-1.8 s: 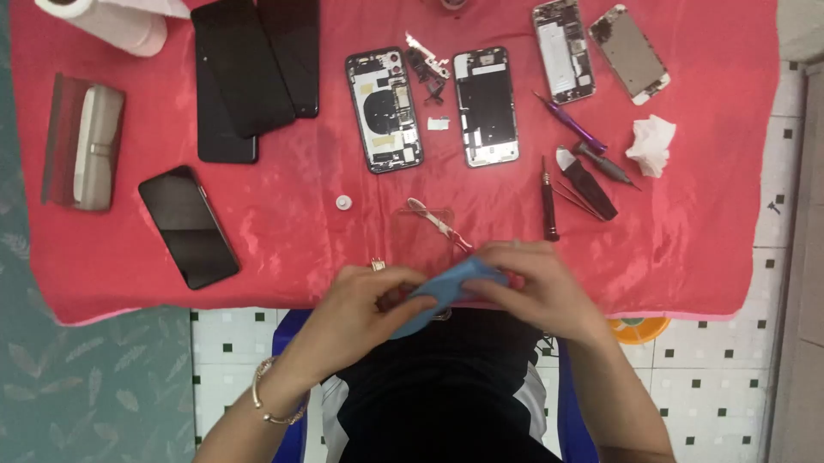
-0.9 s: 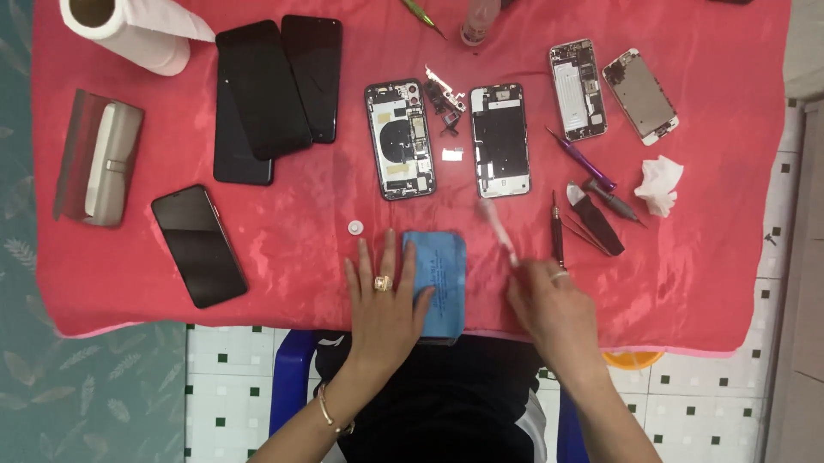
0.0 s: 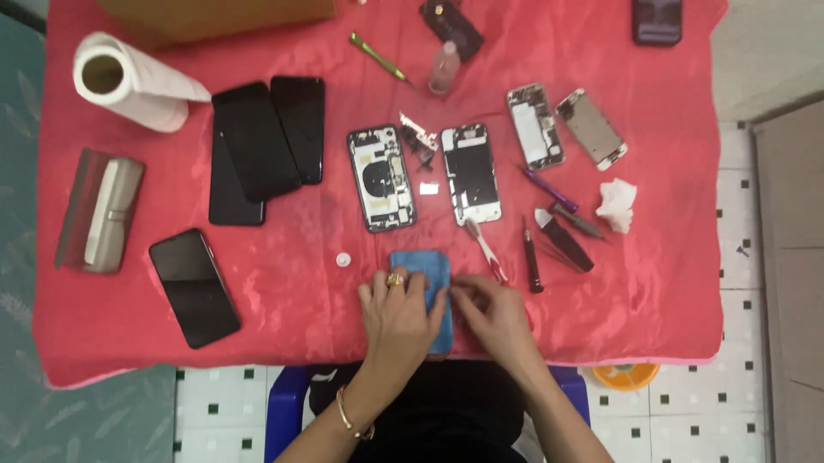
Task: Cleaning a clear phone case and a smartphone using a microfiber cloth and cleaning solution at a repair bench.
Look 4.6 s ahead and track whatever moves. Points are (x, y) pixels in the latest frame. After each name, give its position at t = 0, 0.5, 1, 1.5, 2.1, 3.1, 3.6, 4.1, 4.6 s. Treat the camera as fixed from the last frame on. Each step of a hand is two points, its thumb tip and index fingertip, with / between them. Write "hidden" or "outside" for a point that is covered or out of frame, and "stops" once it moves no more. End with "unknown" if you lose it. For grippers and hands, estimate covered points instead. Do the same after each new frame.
blue microfiber cloth: (427, 293) (433, 297) (425, 284) (423, 295) (417, 298) (404, 292) (403, 272) (400, 262) (396, 272)
clear phone case: (417, 299) (417, 299) (417, 299) (417, 299) (417, 299) (408, 296) (405, 276) (406, 274) (407, 263)
left hand: (445, 287)/(423, 294) (446, 288)/(428, 289) (439, 293)/(433, 295) (412, 298)/(414, 285) (404, 308)/(393, 313) (416, 351)/(384, 301) (401, 332)/(379, 282) (399, 329)/(378, 286) (396, 325)/(385, 286)
right hand: (451, 296)/(449, 283) (454, 291)/(445, 287) (444, 281)/(442, 277) (440, 280)/(444, 275) (433, 292)/(437, 289) (395, 304)/(392, 264) (398, 302)/(403, 247) (415, 273)/(398, 245) (409, 279)/(391, 258)

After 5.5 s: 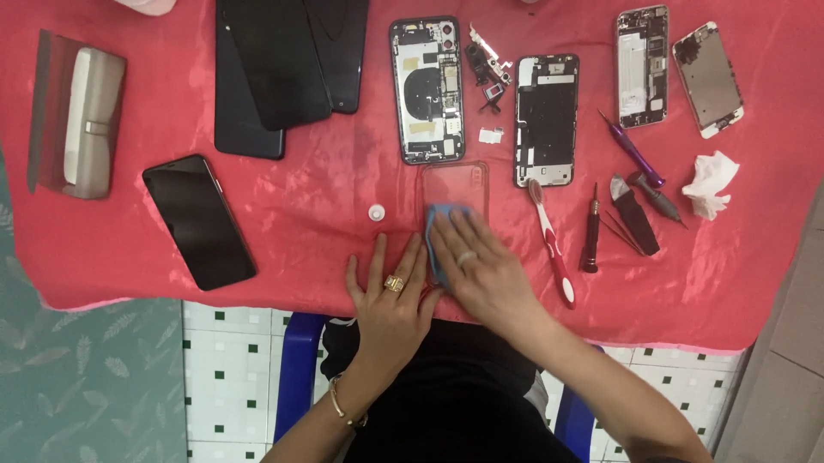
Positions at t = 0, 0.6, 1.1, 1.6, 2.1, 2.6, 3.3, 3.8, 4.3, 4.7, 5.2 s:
blue microfiber cloth: (440, 234) (447, 279) (445, 201) (457, 270) (442, 201) (453, 265) (442, 193) (443, 233) (578, 248) (571, 244) (571, 244)
clear phone case: (456, 221) (456, 231) (451, 232) (456, 226) (457, 231) (463, 226) (464, 219) (473, 223) (479, 225) (479, 225) (451, 258)
left hand: (445, 284)/(427, 247) (435, 306)/(439, 193) (438, 308)/(432, 181) (437, 301)/(426, 180) (443, 303)/(426, 180) (438, 294)/(428, 183) (446, 293)/(424, 183) (445, 284)/(423, 181) (452, 259)/(444, 208) (413, 273)/(400, 314) (431, 258)/(414, 237)
right hand: (450, 251)/(426, 232) (459, 300)/(443, 286) (462, 215)/(446, 183) (476, 296)/(460, 265) (460, 209)/(445, 177) (473, 296)/(453, 268) (450, 229)/(428, 183) (445, 260)/(433, 230) (575, 264)/(578, 237) (511, 265)/(515, 248) (481, 244)/(499, 241)

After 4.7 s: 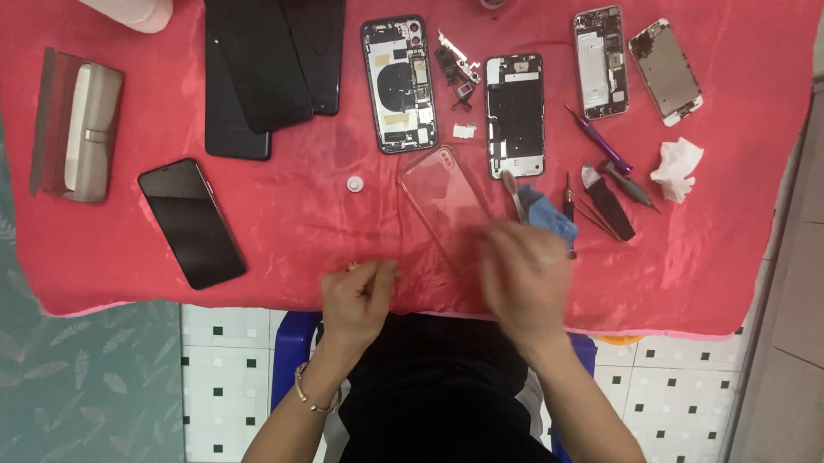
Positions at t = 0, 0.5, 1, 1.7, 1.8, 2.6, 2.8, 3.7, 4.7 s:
clear phone case: (449, 206) (427, 241) (436, 274) (448, 256) (448, 255) (437, 250) (421, 249) (413, 255) (490, 246)
black smartphone with silver edge: (192, 223) (192, 223) (192, 223) (192, 223) (192, 223) (192, 223) (188, 221) (290, 278) (349, 255)
left hand: (393, 259)/(383, 300) (408, 243)/(393, 225) (413, 245)/(412, 237) (416, 286)/(403, 240) (418, 289)/(412, 257) (197, 242)/(127, 229) (217, 234)/(110, 219) (303, 313)/(276, 227) (374, 298)/(317, 227)
right hand: (486, 247)/(486, 229) (457, 231)/(475, 228) (446, 290)/(461, 276) (476, 258)/(479, 238) (477, 257)/(479, 234) (452, 271)/(456, 215) (432, 301)/(444, 216) (423, 275)/(422, 226) (488, 282)/(517, 220)

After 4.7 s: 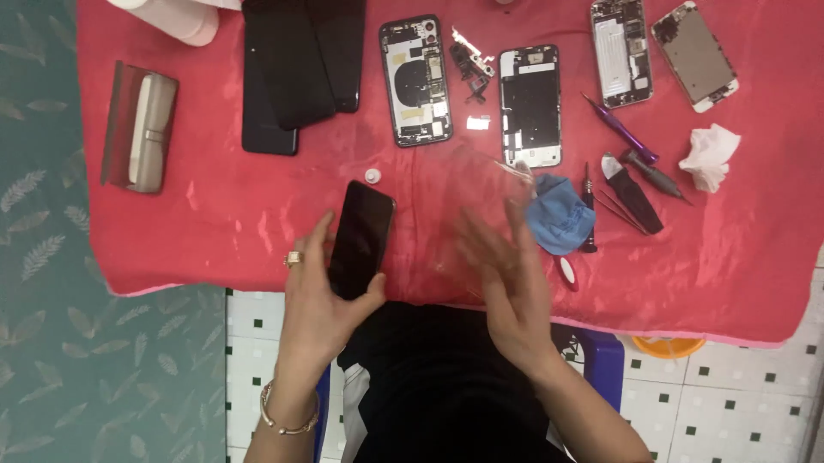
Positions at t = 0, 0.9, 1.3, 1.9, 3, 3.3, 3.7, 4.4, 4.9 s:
clear phone case: (483, 225) (486, 233) (461, 247) (485, 242) (505, 252) (507, 249) (504, 235) (468, 244) (426, 218)
black smartphone with silver edge: (360, 240) (393, 243) stops
left hand: (380, 279)/(329, 212) (432, 263)/(426, 234) (450, 247)/(445, 247) (450, 254)/(449, 244) (451, 273)/(448, 263) (450, 274)/(449, 262) (445, 282)/(439, 274) (436, 279)/(467, 219) (410, 268)/(418, 200)
right hand: (487, 264)/(512, 200) (503, 298)/(525, 228) (487, 312)/(500, 267) (494, 306)/(520, 235) (511, 307)/(544, 236) (512, 307)/(544, 231) (510, 282)/(528, 203) (484, 249)/(486, 204) (539, 239)/(561, 195)

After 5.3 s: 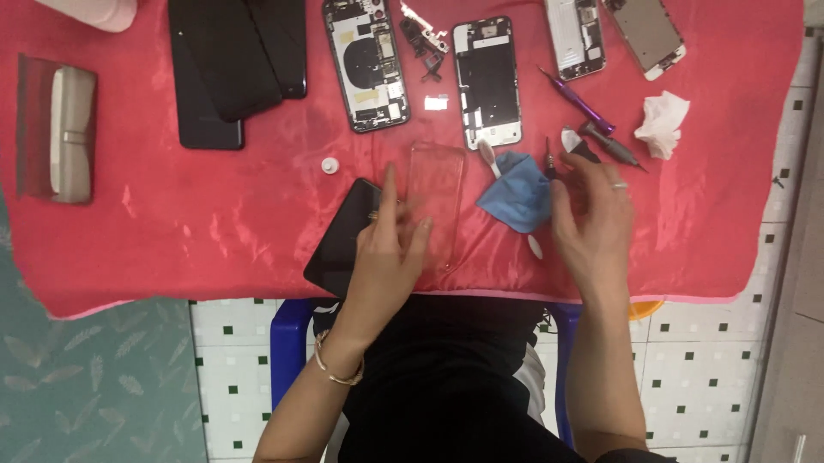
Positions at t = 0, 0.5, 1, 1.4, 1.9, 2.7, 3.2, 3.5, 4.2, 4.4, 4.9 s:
blue microfiber cloth: (516, 192) (526, 194) (475, 239) (465, 254) (435, 333) (469, 190) (451, 196) (495, 211) (483, 219) (461, 238) (462, 230)
left hand: (428, 225)/(390, 163) (527, 199)/(512, 188) (491, 292)/(501, 277) (472, 322)/(459, 301) (411, 247)/(389, 233) (400, 231)/(406, 223) (392, 225)/(413, 207) (396, 230)/(420, 215) (398, 240)/(418, 220) stops
right hand: (552, 186)/(560, 156) (533, 213)/(532, 197) (502, 253)/(479, 246) (493, 242)/(468, 225) (438, 314)/(425, 311) (476, 207)/(471, 201) (465, 211)/(456, 203) (454, 224)/(446, 218) (453, 228)/(445, 220) (422, 252)/(415, 246) (442, 241)/(434, 233)

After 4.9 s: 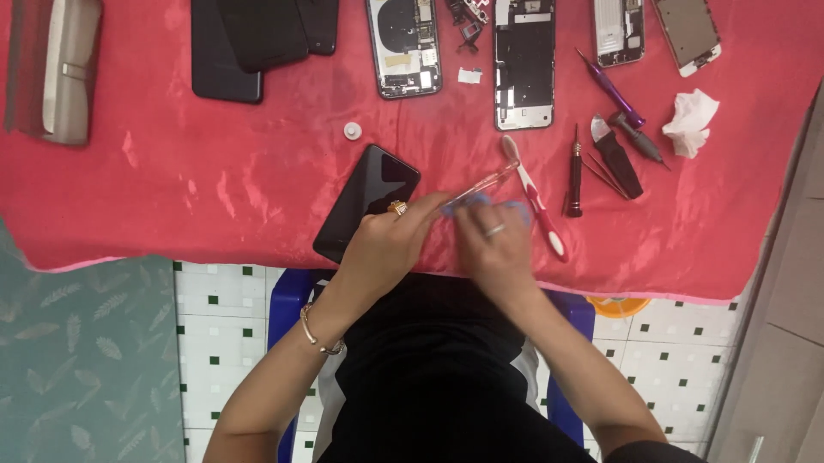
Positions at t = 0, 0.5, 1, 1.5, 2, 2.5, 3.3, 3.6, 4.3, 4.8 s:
blue microfiber cloth: (496, 208) (513, 198) (515, 197) (531, 204) (507, 215) (566, 198) (498, 214) (537, 182) (492, 231) (487, 226)
clear phone case: (466, 194) (480, 193) (466, 217) (469, 222) (458, 212) (466, 210) (459, 203) (472, 207) (464, 194) (481, 182)
left hand: (430, 214)/(454, 192) (451, 208)/(457, 194) (441, 217)/(444, 203) (446, 223)/(450, 210) (446, 219)/(449, 207) (417, 241)/(431, 228) (415, 236)/(429, 218) (414, 240)/(435, 220) (465, 213)/(455, 194) (470, 199)/(477, 177)
right hand: (465, 220)/(457, 211) (474, 207)/(473, 202) (473, 203)/(477, 205) (471, 206)/(473, 207) (451, 225)/(445, 222) (500, 193)/(505, 201) (450, 225)/(450, 219) (496, 186)/(494, 184) (438, 245)/(444, 251) (444, 238)/(448, 241)

